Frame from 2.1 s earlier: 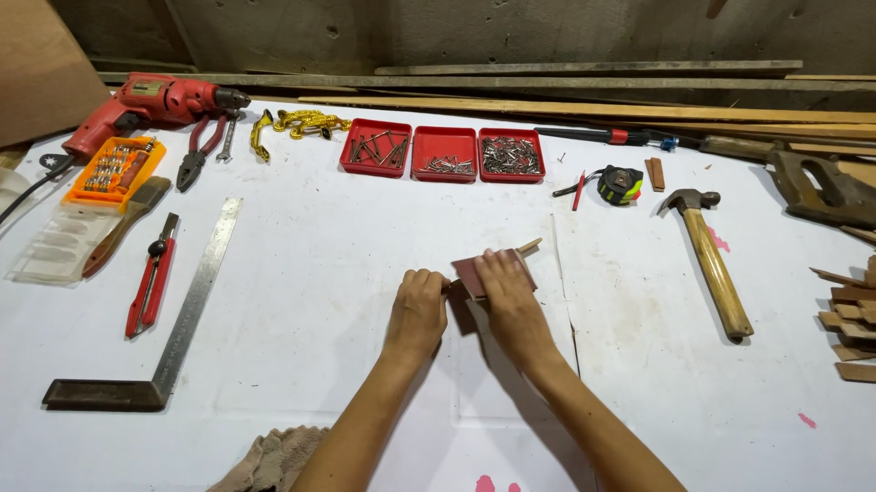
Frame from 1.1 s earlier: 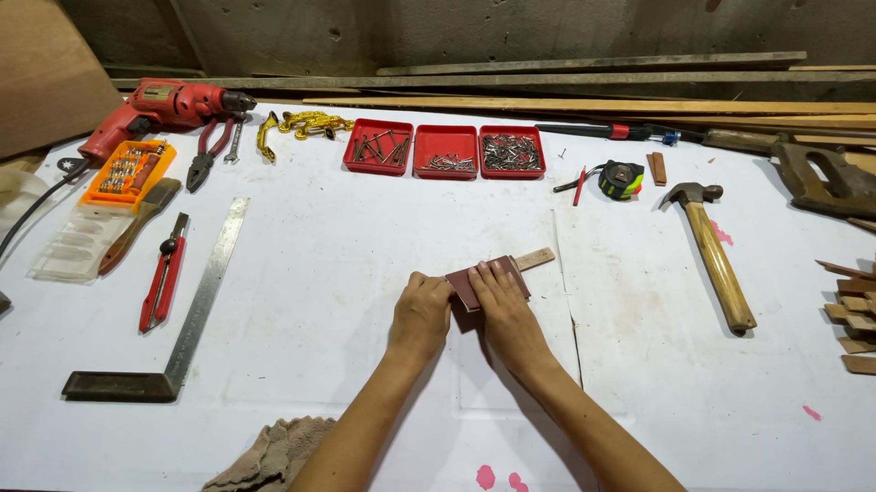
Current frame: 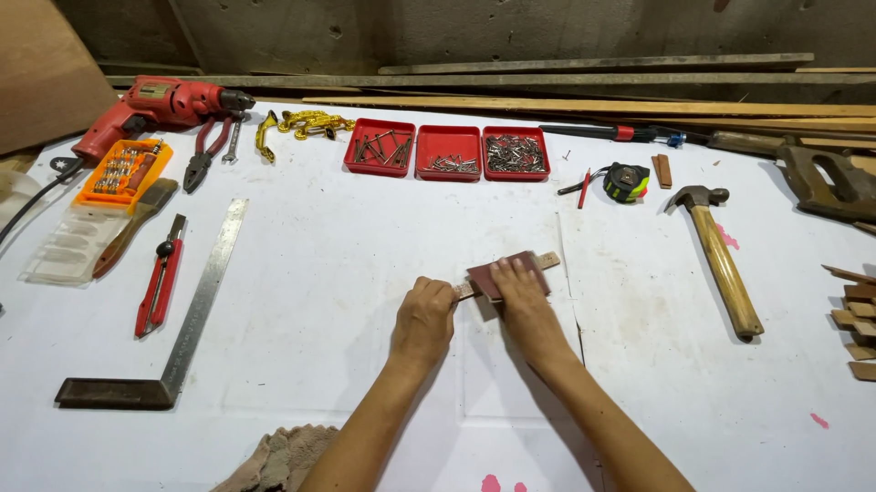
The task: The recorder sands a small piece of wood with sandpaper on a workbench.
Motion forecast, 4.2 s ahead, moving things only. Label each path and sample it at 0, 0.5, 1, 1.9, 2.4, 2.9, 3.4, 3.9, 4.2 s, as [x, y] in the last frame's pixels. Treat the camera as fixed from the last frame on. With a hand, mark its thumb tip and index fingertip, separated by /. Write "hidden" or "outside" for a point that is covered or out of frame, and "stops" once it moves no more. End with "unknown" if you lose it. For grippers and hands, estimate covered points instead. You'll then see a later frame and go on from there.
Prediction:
folded maroon sandpaper: [508, 277] [494, 284] [541, 265] [521, 270] [420, 280] [384, 282] [365, 292] [341, 292] [318, 290]
thin light wooden strip: [493, 280] [491, 281] [490, 282] [479, 284] [424, 283] [415, 289] [390, 287] [351, 286] [354, 282]
left hand: [452, 299]/[453, 301] [451, 297]/[453, 300] [451, 296]/[452, 302] [439, 295]/[441, 300] [369, 298]/[379, 296] [377, 288]/[359, 261] [348, 300]/[353, 279] [365, 308]/[347, 280] [342, 306]/[318, 281]
right hand: [507, 300]/[496, 264] [493, 305]/[482, 270] [537, 283]/[529, 249] [517, 296]/[509, 254] [420, 305]/[409, 265] [407, 294]/[380, 264] [407, 293]/[399, 248] [377, 291]/[373, 251] [382, 304]/[378, 278]

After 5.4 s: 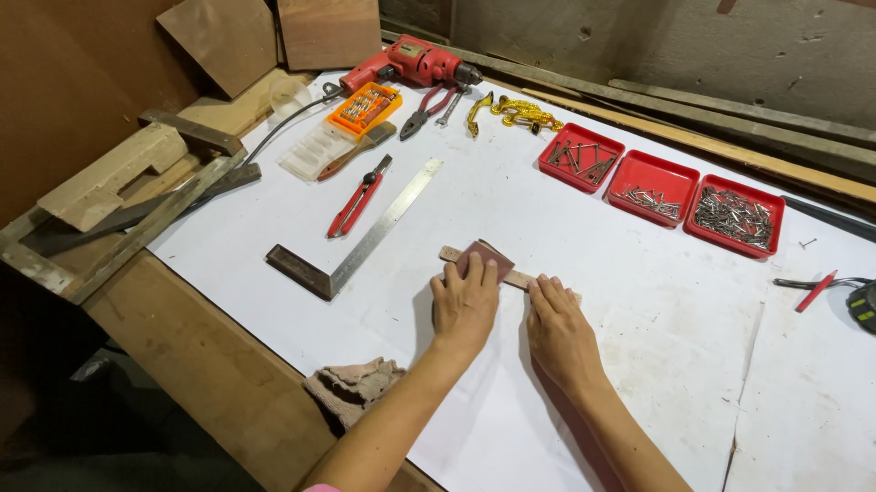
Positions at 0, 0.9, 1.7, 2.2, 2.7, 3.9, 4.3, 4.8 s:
folded maroon sandpaper: [480, 267] [443, 255] [467, 264] [441, 256] [480, 273] [486, 274] [432, 259] [439, 260]
thin light wooden strip: [509, 276] [506, 278] [503, 280] [495, 275] stops
left hand: [490, 288]/[487, 261] [457, 271]/[454, 248] [484, 284]/[478, 258] [458, 271]/[452, 250] [493, 299]/[490, 269] [502, 301]/[496, 268] [453, 280]/[443, 251] [457, 281]/[449, 253]
right hand: [534, 308]/[534, 282] [539, 305]/[532, 286] [537, 303]/[530, 288] [531, 298]/[528, 289] stops

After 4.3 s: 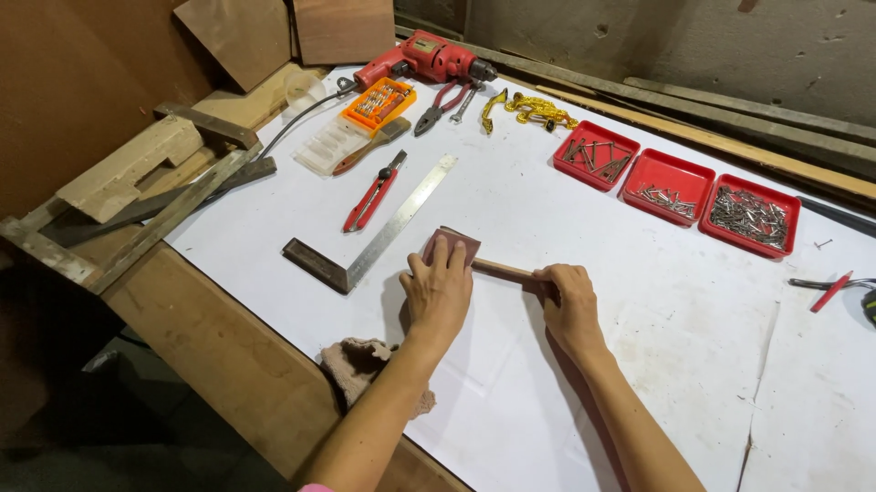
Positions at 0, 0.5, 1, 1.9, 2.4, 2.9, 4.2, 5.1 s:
folded maroon sandpaper: [448, 253] [454, 254] [496, 265] [500, 266] [465, 259] [434, 256] [480, 259] [427, 253]
thin light wooden strip: [508, 271] [511, 272] [490, 265] [495, 264] [499, 266] [492, 265] [486, 268] [485, 264]
left hand: [468, 274]/[459, 245] [473, 275]/[464, 247] [514, 286]/[506, 258] [515, 288]/[512, 260] [485, 278]/[476, 248] [453, 271]/[443, 248] [498, 282]/[490, 252] [448, 269]/[440, 242]
right hand: [542, 287]/[538, 279] [544, 289]/[540, 279] [534, 291]/[529, 267] [541, 289]/[536, 270] [540, 288]/[536, 273] [538, 284]/[534, 272] [526, 281]/[520, 262] [527, 277]/[520, 261]

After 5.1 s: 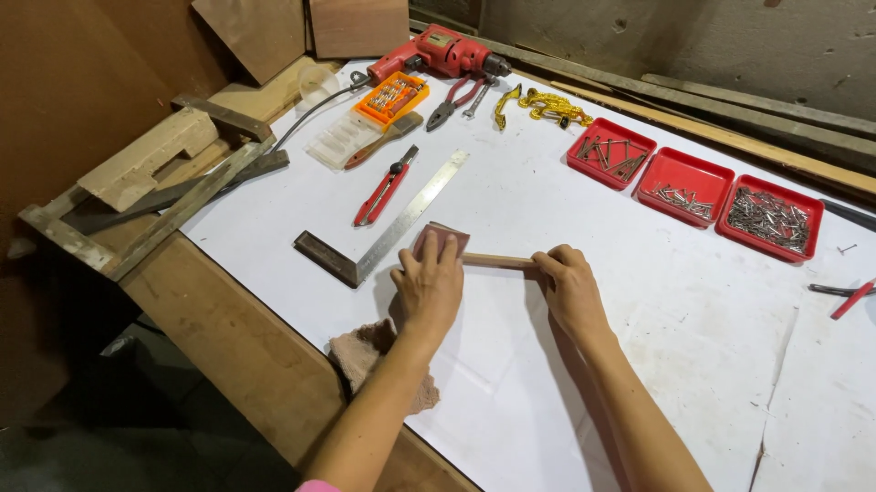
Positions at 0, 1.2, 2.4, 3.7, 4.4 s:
folded maroon sandpaper: [438, 249] [493, 254] [490, 250] [439, 252] [439, 251]
left hand: [459, 265]/[451, 238] [509, 276]/[505, 249] [510, 272]/[502, 241] [461, 268]/[448, 245] [460, 267]/[447, 244]

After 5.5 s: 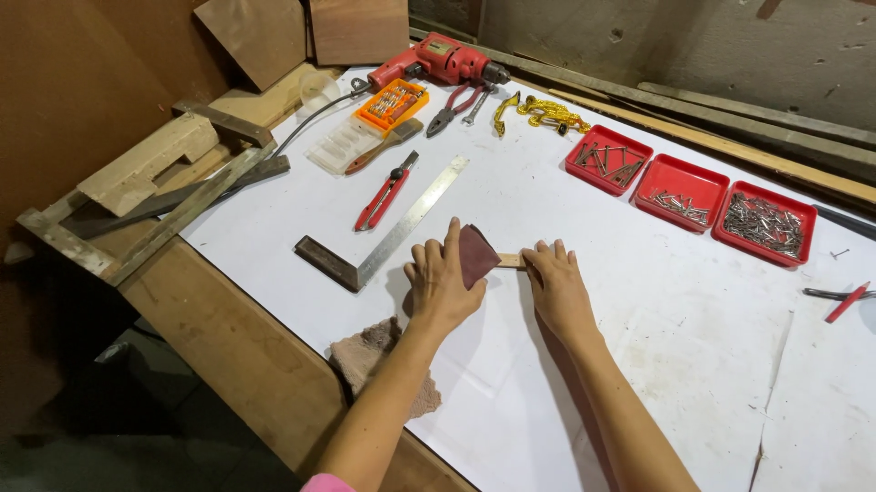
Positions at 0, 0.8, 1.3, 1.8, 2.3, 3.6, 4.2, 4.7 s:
folded maroon sandpaper: [471, 258] [469, 288] [454, 305] stops
thin light wooden strip: [500, 260] [496, 263] [490, 259] [488, 258] [482, 260] [363, 245] [284, 226] [270, 216]
left hand: [483, 287]/[451, 221] [516, 315]/[467, 280] [466, 276]/[462, 248] [452, 272]/[459, 248] [446, 271]/[451, 250] [321, 262]/[326, 252] [237, 245]/[234, 229] [222, 229]/[217, 213]
right hand: [528, 268]/[526, 253] [527, 274]/[522, 254] [527, 273]/[517, 251] [534, 277]/[509, 249] [518, 275]/[501, 246] [385, 238]/[351, 224] [304, 206]/[270, 197] [283, 193]/[253, 183]

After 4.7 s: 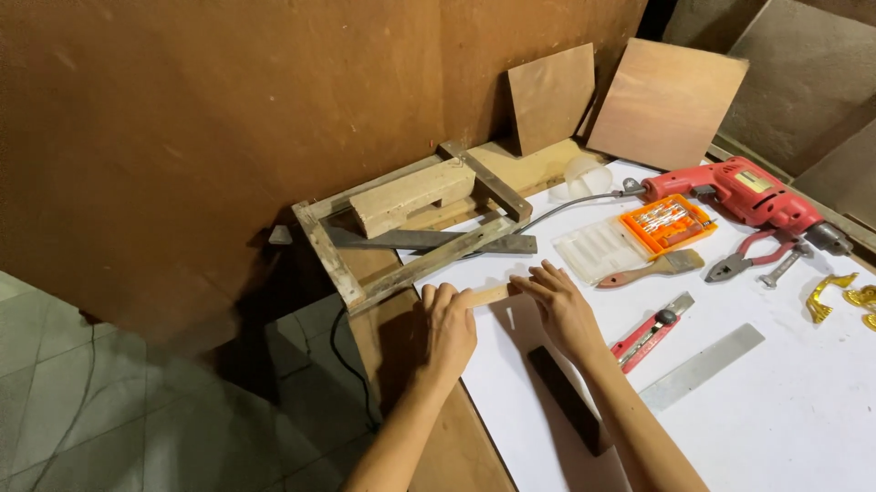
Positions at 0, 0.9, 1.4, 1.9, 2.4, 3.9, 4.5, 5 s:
left hand: [468, 311]/[471, 293] [474, 313]/[471, 303] [480, 314]/[478, 294] [539, 339]/[538, 316] [656, 414]/[665, 388] outside unknown
right hand: [539, 296]/[516, 275] [532, 300]/[515, 278] [545, 307]/[523, 274] [574, 332]/[568, 303] [691, 413]/[689, 376] outside unknown

